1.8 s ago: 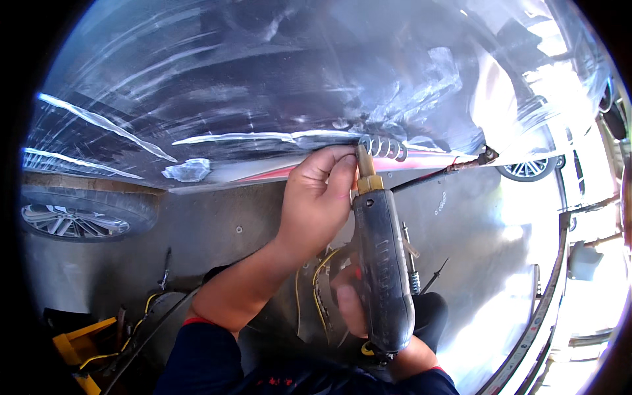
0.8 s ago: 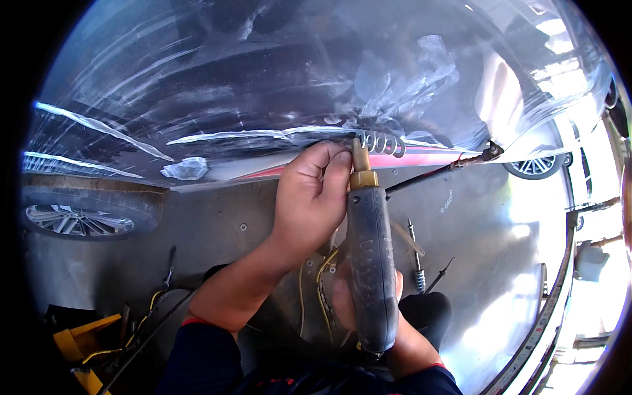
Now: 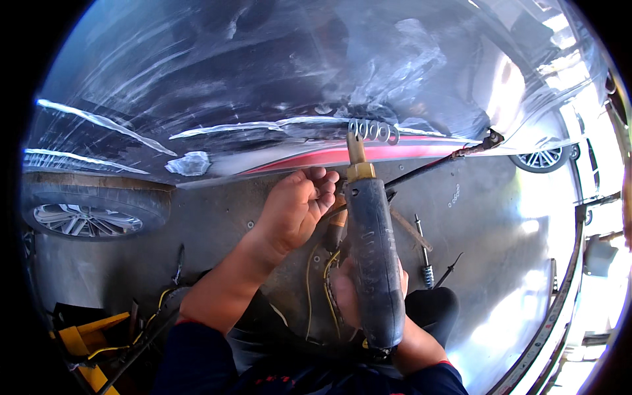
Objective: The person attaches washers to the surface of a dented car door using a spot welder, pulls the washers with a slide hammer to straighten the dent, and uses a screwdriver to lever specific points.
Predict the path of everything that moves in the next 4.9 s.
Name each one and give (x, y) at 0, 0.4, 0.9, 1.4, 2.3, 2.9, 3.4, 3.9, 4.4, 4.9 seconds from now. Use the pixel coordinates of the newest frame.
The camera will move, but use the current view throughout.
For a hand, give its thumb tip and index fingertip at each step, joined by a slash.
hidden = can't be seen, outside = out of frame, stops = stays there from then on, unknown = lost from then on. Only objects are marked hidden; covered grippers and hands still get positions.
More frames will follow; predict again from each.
black spot welder gun with brass tip: (374, 255) (365, 258) (373, 278) (374, 275) (364, 255) (364, 255) (361, 256) (359, 296) (365, 284) (367, 283)
small metal washer: hidden (313, 177) (314, 160) (325, 166) (345, 129) stops
small metal washer: hidden (313, 193) (304, 189) hidden hidden hidden hidden (296, 182) (298, 179) (308, 186)
left hand: (320, 186)/(325, 175) (315, 177)/(325, 168) (307, 161)/(338, 161) (312, 164)/(353, 168) (333, 141)/(352, 140) (333, 143)/(350, 137) (327, 145)/(345, 145) (295, 179)/(309, 149) (296, 175)/(305, 148) (297, 177)/(314, 151)
right hand: (336, 275)/(359, 249) (328, 282)/(353, 258) (335, 312)/(340, 294) (337, 313)/(339, 293) (324, 278)/(346, 259) (322, 277)/(342, 260) (321, 280)/(344, 254) (329, 321)/(343, 296) (330, 314)/(331, 293) (336, 323)/(333, 288)

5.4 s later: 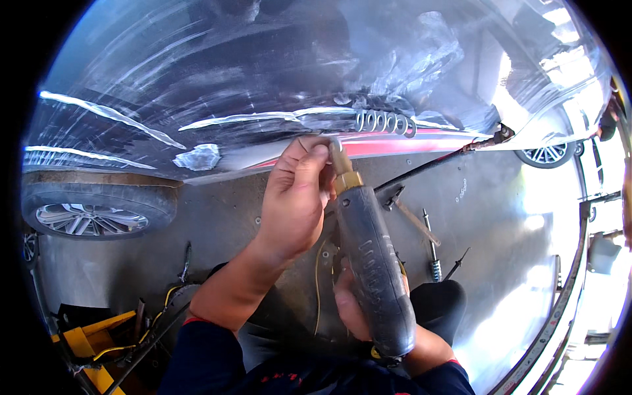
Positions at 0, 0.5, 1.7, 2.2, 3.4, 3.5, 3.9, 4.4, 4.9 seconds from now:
black spot welder gun with brass tip: (375, 262) (377, 251) (372, 255) (366, 257) (491, 253) (489, 255) (508, 265) (509, 269) (521, 284)
small metal washer: (335, 144) (352, 121) (352, 122) (351, 123) hidden hidden hidden hidden hidden
left hand: (318, 150)/(337, 144) (338, 145)/(359, 129) (333, 147)/(356, 136) (328, 147)/(352, 144) (357, 210)/(348, 218) (344, 230)/(338, 231) (327, 265)/(323, 259) (334, 264)/(331, 259) (341, 263)/(342, 257)
right hand: (337, 297)/(350, 271) (333, 278)/(351, 256) (330, 285)/(352, 259) (328, 296)/(349, 263) (475, 257)/(471, 246) (478, 259)/(471, 249) (510, 271)/(498, 260) (510, 274)/(501, 264) (522, 288)/(517, 279)

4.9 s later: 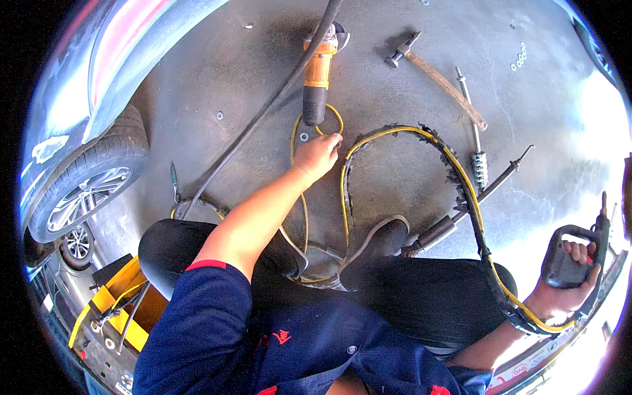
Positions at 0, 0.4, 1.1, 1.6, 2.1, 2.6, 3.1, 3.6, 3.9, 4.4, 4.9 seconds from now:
black spot welder gun with brass tip: (592, 262) (599, 235) (531, 120) (559, 158) (432, 158) (375, 174) (346, 181) (341, 218) stops
small metal washer: hidden hidden hidden hidden (236, 271) (236, 271) (240, 272) (244, 273) (248, 269) (251, 270) (254, 271)
teal-handled screwdriver: hidden hidden (232, 255) (232, 255) (232, 255) (232, 255) (238, 245) (223, 266) (216, 271) stops
left hand: (336, 149)/(337, 140) (340, 155)/(337, 149) (335, 168)/(331, 164) (219, 115)/(222, 112) (203, 212)/(206, 208) (241, 271)/(235, 267) (249, 261)/(245, 259) (232, 277)/(239, 275) (238, 286)/(244, 284) (252, 264)/(250, 264) (257, 272)/(253, 270)
right hand: (592, 269)/(591, 246) (594, 240)/(586, 212) (531, 122)/(510, 118) (553, 163)/(531, 149) (421, 145)/(416, 160) (360, 179)/(363, 191) (336, 186)/(342, 193) (327, 209)/(333, 214) (327, 212)/(335, 217) stops

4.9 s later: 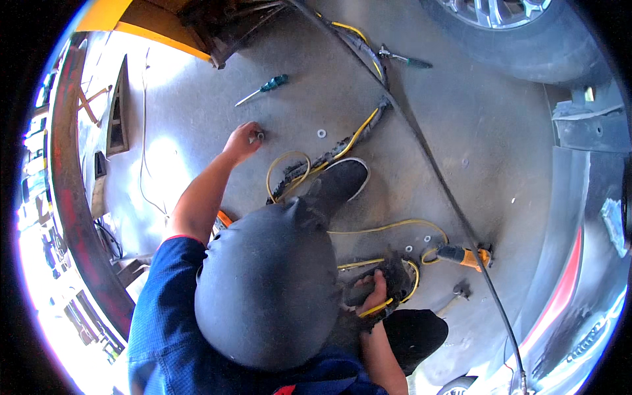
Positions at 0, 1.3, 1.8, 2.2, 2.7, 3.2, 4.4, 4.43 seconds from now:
black spot welder gun with brass tip: (375, 283) (423, 276) (503, 362) (501, 376) (525, 371) (529, 355) stops
small metal washer: (260, 136) (385, 106) (581, 295) (578, 316) (584, 321) (591, 323) stops
left hand: (257, 140)/(258, 131) (377, 99)/(372, 108) (587, 282)/(575, 288) (582, 304)/(575, 315) (577, 307)/(568, 311) (588, 308)/(578, 319) (588, 308)/(578, 313) (587, 306)/(577, 313)
right hand: (379, 271)/(374, 275) (398, 288)/(402, 273) (479, 381)/(497, 347) (492, 386)/(503, 356) (524, 358)/(526, 352) (530, 341)/(536, 342) (524, 346)/(536, 345) (524, 347)/(537, 345)

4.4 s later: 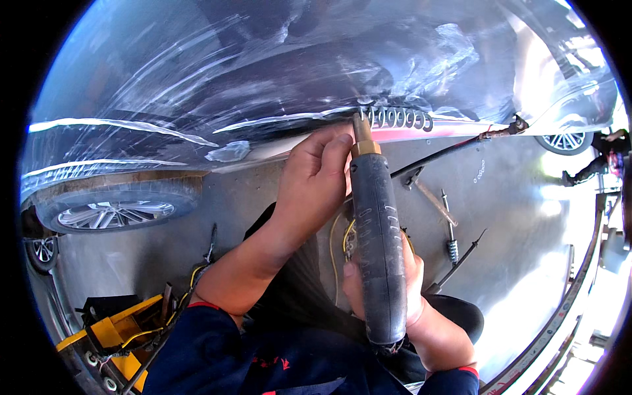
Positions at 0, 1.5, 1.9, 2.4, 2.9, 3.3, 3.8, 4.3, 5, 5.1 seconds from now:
black spot welder gun with brass tip: (379, 242) (384, 277) (387, 273) (390, 262) (377, 242) (370, 242) (361, 242) (342, 239) (328, 246) (328, 247)
small metal washer: hidden (327, 164) (338, 159) (337, 160) (348, 117) stops
left hand: (341, 132)/(360, 135) (321, 162)/(330, 156) (328, 154)/(343, 147) (329, 151)/(347, 148) (338, 123)/(353, 128) (340, 120)/(359, 125) (332, 264)/(342, 230) (370, 314)/(363, 279) (340, 265)/(322, 243) (346, 265)/(325, 242)
right hand: (355, 267)/(367, 238) (350, 304)/(365, 282) (354, 306)/(365, 287) (358, 300)/(359, 284) (342, 267)/(360, 246) unknown

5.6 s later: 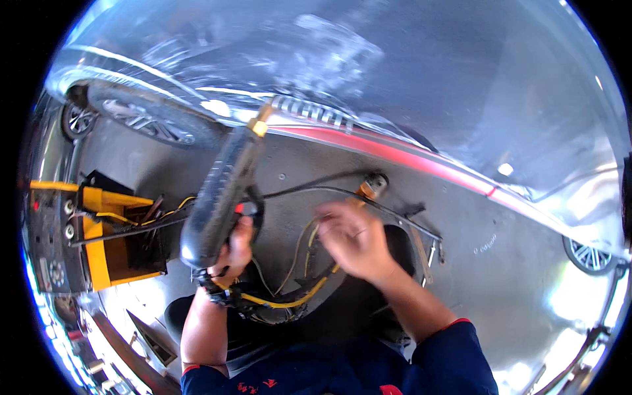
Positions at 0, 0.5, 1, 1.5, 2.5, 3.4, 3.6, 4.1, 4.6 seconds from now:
black spot welder gun with brass tip: (222, 196) (188, 188) (180, 182) (184, 186) (196, 182) (200, 184) (195, 184) (199, 189) (235, 192)
black ground cable with metal clamp: (440, 247) (441, 243) (436, 248) (437, 241) (483, 244) (525, 194) (523, 195) (518, 190) (500, 190)
left hand: (242, 220)/(232, 197) (208, 208)/(204, 188) (199, 204)/(198, 184) (200, 206)/(195, 185) (212, 204)/(205, 181) (218, 207)/(208, 186) (215, 207)/(204, 189) (215, 212)/(212, 196) (253, 221)/(243, 200)
right hand: (329, 227)/(329, 210) (436, 240)/(434, 243) (441, 245)/(437, 250) (438, 231)/(438, 237) (454, 218)/(465, 202) (467, 195)/(463, 189) (466, 194)/(461, 188) (463, 197)/(474, 189) (288, 257)/(283, 224)

